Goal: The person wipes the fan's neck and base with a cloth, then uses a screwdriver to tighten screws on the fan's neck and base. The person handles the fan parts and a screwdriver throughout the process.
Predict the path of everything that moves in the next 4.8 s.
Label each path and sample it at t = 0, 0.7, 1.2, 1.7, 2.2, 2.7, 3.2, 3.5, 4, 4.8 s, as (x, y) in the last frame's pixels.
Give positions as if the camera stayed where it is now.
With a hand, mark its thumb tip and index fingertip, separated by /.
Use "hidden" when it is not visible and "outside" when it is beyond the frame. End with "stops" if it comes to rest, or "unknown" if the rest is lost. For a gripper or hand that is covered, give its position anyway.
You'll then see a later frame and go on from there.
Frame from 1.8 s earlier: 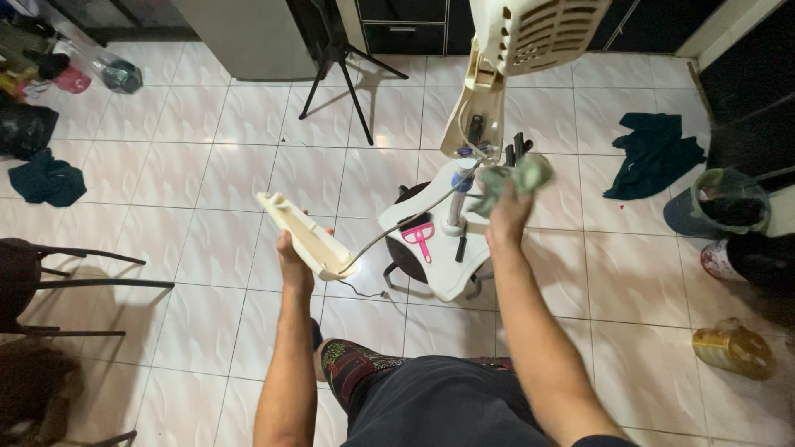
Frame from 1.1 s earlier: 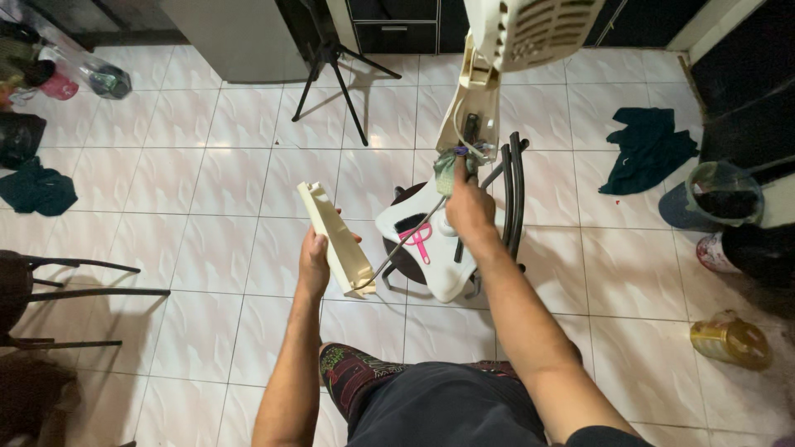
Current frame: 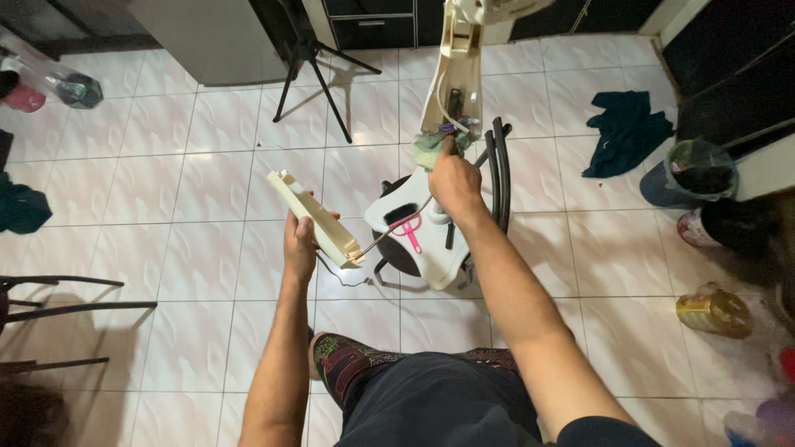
light green cloth: (431, 149) (554, 66) (514, 132) (492, 57) (494, 82) (514, 177) (446, 124) (550, 108) (470, 139) (482, 121)
right hand: (437, 169)/(454, 140) (503, 103)/(501, 89) (537, 117)/(524, 110) (481, 63)/(465, 58) (498, 79)/(496, 65) (524, 169)/(529, 155) (463, 141)/(458, 119) (528, 139)/(542, 102) (473, 155)/(470, 151) (454, 150)/(467, 127)

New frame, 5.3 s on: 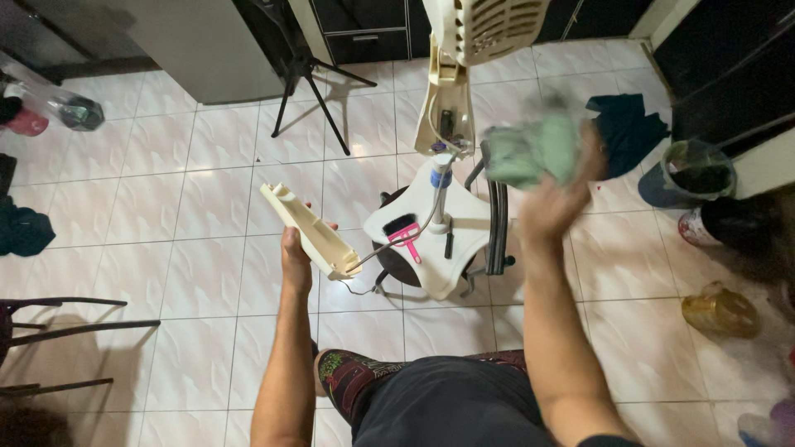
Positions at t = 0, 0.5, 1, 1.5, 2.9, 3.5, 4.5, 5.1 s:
light green cloth: (534, 147) (475, 172) (503, 252) (555, 160) (389, 275) (436, 220) (384, 195) (438, 132)
cream plastic fan neck cover: (312, 232) (317, 229) (315, 231) (317, 228) (368, 217) (433, 177) (371, 203) (388, 200)
gray power cord with plug: (397, 242) (397, 242) (397, 242) (397, 242) (397, 242) (351, 269) (403, 289) (403, 289)
left hand: (289, 224)/(307, 202) (296, 224)/(313, 203) (295, 224)/(313, 203) (298, 221)/(315, 200) (361, 252)/(329, 210) (338, 257)/(339, 262) (412, 224)/(407, 212) (418, 224)/(391, 179)
right hand: (499, 185)/(500, 168) (462, 187)/(461, 190) (498, 224)/(495, 229) (546, 169)/(545, 162) (381, 255)/(379, 247) (439, 207)/(441, 201) (419, 224)/(393, 218) (420, 160)/(410, 141)

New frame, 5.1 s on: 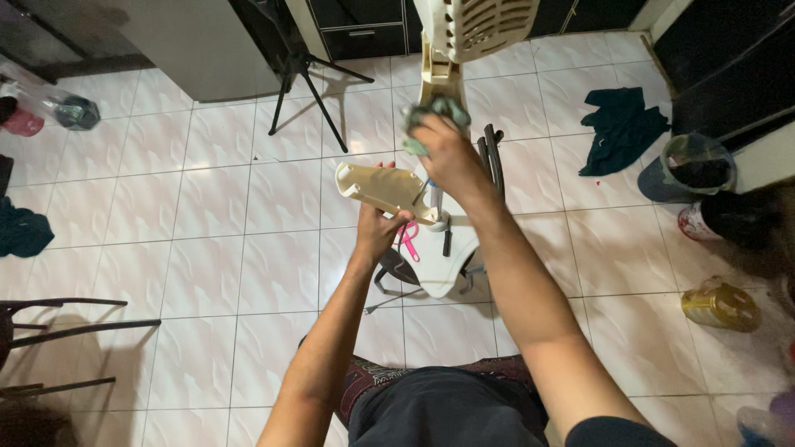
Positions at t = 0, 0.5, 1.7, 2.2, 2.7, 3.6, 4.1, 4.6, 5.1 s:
light green cloth: (435, 122) (457, 103) (417, 197) (446, 204) (402, 187) (532, 189) (437, 190) (371, 190) (418, 194)
cream plastic fan neck cover: (385, 191) (384, 182) (385, 209) (394, 209) (374, 211) (390, 205) (383, 199) (381, 199) (387, 200)
left hand: (416, 216)/(388, 170) (422, 200)/(378, 163) (415, 234)/(394, 182) (413, 237)/(390, 183) (407, 231)/(383, 179) (403, 229)/(376, 182) (385, 219)/(369, 175) (390, 219)/(379, 177) (409, 229)/(388, 175)
right hand: (417, 151)/(406, 131) (468, 132)/(461, 95) (436, 215)/(415, 212) (474, 198)/(462, 197) (413, 207)/(400, 202) (562, 163)/(556, 162) (476, 194)/(463, 195) (429, 211)/(388, 203) (420, 222)/(404, 202)

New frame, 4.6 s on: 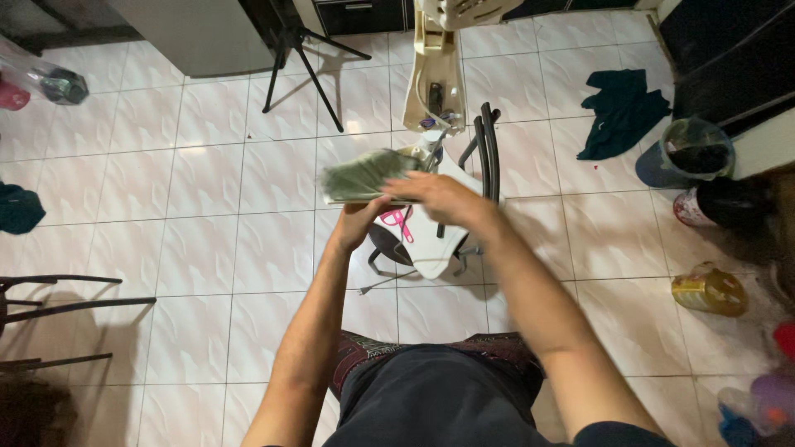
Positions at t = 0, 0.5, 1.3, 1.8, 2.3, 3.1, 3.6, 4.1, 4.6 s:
light green cloth: (369, 176) (417, 181) (398, 198) (478, 255) (433, 196) (428, 186) (431, 185) (462, 189) (452, 189)
cream plastic fan neck cover: (379, 186) (386, 187) (386, 193) (402, 151) (426, 99) (418, 92) (419, 100) (422, 99) (421, 91)
cream pedestal fan: (435, 82) (435, 82) (435, 82) (435, 82) (435, 82) (435, 82) (419, 73) stops
left hand: (388, 206)/(377, 164) (408, 216)/(386, 161) (414, 222)/(398, 165) (444, 159)/(394, 136) (455, 127)/(400, 103) (407, 103)/(392, 90) (410, 107)/(397, 84) (410, 108)/(398, 69) (428, 109)/(393, 67)
right hand: (428, 198)/(386, 190) (420, 209)/(402, 188) (428, 207)/(409, 200) (442, 194)/(445, 170) (439, 133)/(453, 96) (429, 114)/(447, 79) (440, 112)/(449, 79) (427, 132)/(441, 82) (423, 124)/(441, 84)

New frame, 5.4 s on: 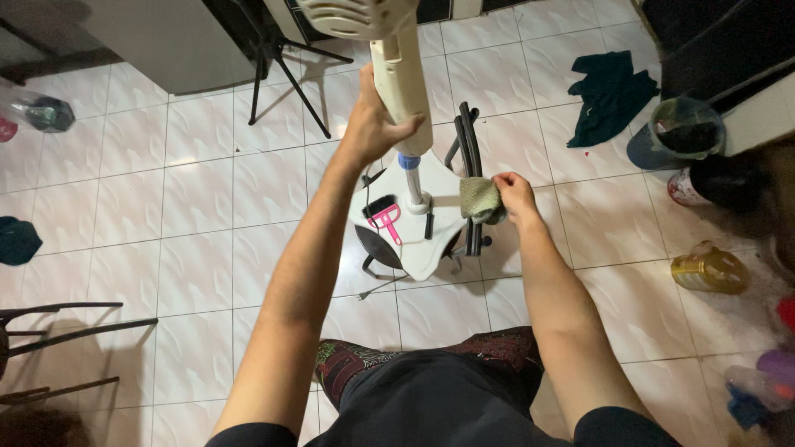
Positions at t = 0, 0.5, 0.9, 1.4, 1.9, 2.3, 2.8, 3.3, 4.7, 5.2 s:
light green cloth: (481, 200) (476, 196) (471, 170) (470, 161) (499, 94) (444, 165) (420, 151) (403, 127) (393, 153) (392, 167)
cream plastic fan neck cover: (397, 93) (399, 91) (402, 97) (411, 102) (406, 106) (403, 108) (415, 89) (419, 86) (410, 107) (419, 99)
cream pedestal fan: (404, 89) (404, 87) (409, 90) (416, 96) (412, 97) (410, 97) (426, 86) (428, 84) (420, 96) (430, 90)
left hand: (423, 118)/(384, 63) (420, 119)/(386, 58) (422, 124)/(389, 62) (435, 121)/(395, 66) (428, 125)/(398, 66) (389, 98)/(394, 64) (392, 101)/(384, 83) (385, 113)/(397, 96) (419, 128)/(402, 78) (415, 147)/(389, 85)
right hand: (494, 172)/(490, 173) (472, 195)/(488, 176) (498, 165)/(493, 154) (469, 138)/(477, 124) (509, 98)/(500, 67) (457, 168)/(460, 129) (440, 128)/(444, 116) (404, 99)/(446, 41) (431, 92)/(430, 52) (408, 111)/(435, 48)

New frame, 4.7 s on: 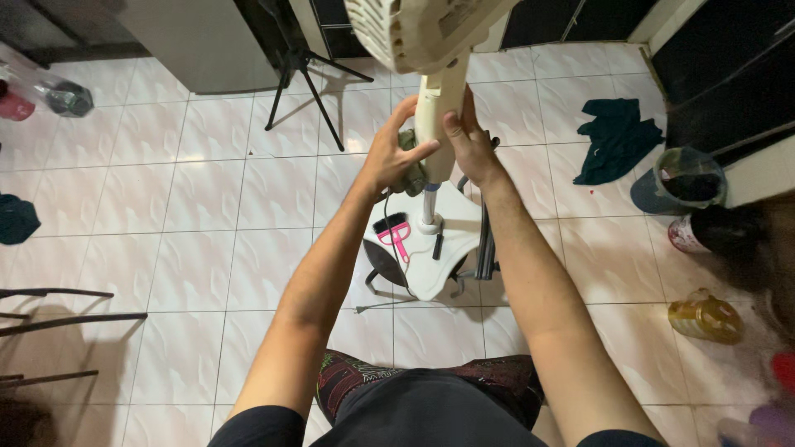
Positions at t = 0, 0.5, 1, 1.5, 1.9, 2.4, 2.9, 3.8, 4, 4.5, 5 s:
light green cloth: (410, 168) (409, 180) (440, 202) (409, 183) (409, 174) (425, 82) (427, 78) (487, 255) (494, 238) (490, 246) (490, 246)
cream plastic fan neck cover: (427, 127) (437, 120) (438, 124) (430, 129) (429, 123) (437, 109) (438, 113) (426, 122) stops
left hand: (437, 146)/(425, 98) (430, 163)/(412, 104) (425, 164)/(431, 160) (429, 149)/(416, 107) (421, 170)/(399, 115) (445, 131)/(416, 96) (433, 129)/(423, 91) (466, 226)/(478, 222) (477, 228)/(474, 218) (354, 156)/(359, 132) (398, 99)/(419, 71)
right hand: (453, 114)/(453, 78) (428, 129)/(460, 75) (431, 126)/(452, 82) (442, 123)/(445, 86) (429, 126)/(443, 89) (461, 115)/(452, 81) (463, 110)/(459, 78) (487, 231)/(480, 228) (506, 220)/(505, 218) (485, 174)/(490, 148) (455, 145)/(452, 118)

